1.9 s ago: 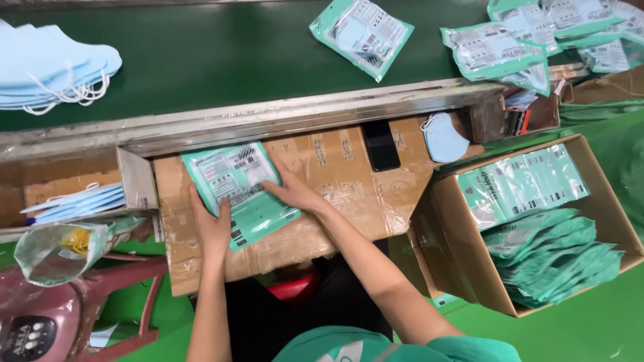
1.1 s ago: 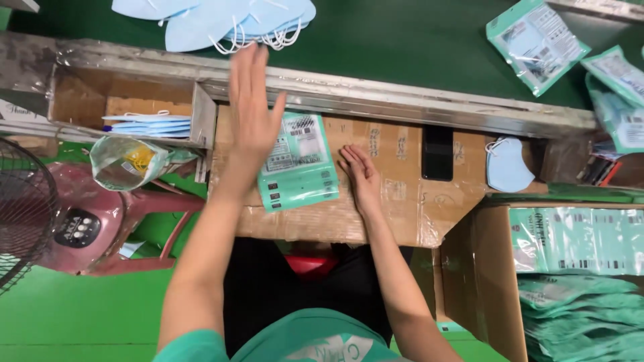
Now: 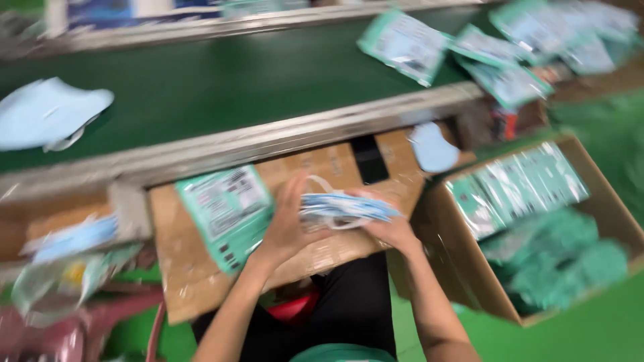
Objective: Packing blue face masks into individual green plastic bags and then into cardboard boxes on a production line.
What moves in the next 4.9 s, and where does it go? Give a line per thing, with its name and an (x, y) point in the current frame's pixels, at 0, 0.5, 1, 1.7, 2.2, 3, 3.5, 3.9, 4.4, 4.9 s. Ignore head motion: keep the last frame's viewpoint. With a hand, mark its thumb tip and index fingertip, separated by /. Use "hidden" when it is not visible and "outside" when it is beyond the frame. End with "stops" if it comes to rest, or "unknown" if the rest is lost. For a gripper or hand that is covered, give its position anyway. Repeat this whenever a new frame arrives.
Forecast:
stack of blue face masks: (347, 208) (382, 200) (397, 207) (368, 190) (341, 186) (268, 226) (301, 211) (312, 197) (307, 172) (376, 202)
green plastic mask bag: (227, 215) (227, 215) (227, 215) (227, 215) (236, 198) (221, 209) (243, 192) (237, 187) (267, 176) (291, 228)
left hand: (332, 235)/(305, 174) (334, 220)/(319, 181) (347, 224)/(322, 184) (330, 213)/(312, 186) (253, 224)/(250, 218) (254, 223)/(249, 211) (284, 233)/(280, 229) (271, 225)/(262, 214) (295, 230)/(295, 218) (305, 223)/(303, 200)
right hand: (353, 220)/(354, 191) (343, 223)/(370, 166) (349, 221)/(364, 178) (345, 199)/(350, 188) (364, 190)/(366, 177) (281, 210)/(280, 195) (293, 213)/(297, 201) (292, 206)/(311, 179) (308, 208)/(299, 200) (319, 234)/(320, 223)

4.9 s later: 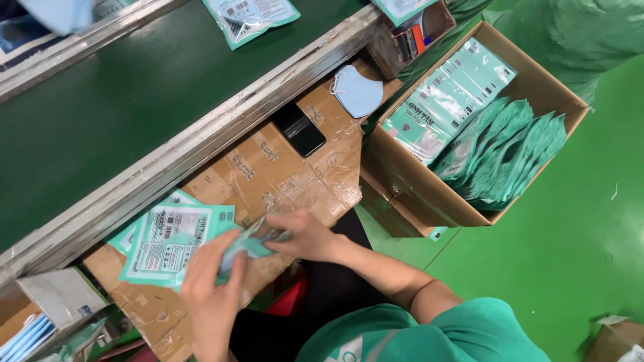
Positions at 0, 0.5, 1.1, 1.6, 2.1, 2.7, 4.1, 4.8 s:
stack of blue face masks: (245, 247) (267, 250) (270, 264) (274, 277) (307, 279) (272, 270) outside outside
green plastic mask bag: (241, 248) (259, 243) (260, 257) (268, 273) (302, 277) (266, 267) (217, 12) (217, 12)
stack of empty green plastic bags: (173, 242) (173, 242) (173, 242) (173, 242) (173, 242) (173, 242) (177, 221) (164, 260)
stack of blue face masks: hidden hidden hidden hidden hidden hidden (12, 169) (2, 179)
left hand: (237, 251)/(222, 232) (211, 265)/(206, 260) (228, 268)/(222, 259) (222, 274)/(225, 268) (260, 265)/(260, 262) (224, 285)/(216, 277) (220, 240)/(212, 226) (53, 167)/(34, 147)
right hand: (266, 246)/(262, 236) (275, 204)/(272, 202) (268, 227)/(266, 223) (271, 262)/(269, 254) (286, 268)/(284, 261) (301, 247)/(291, 234) unknown

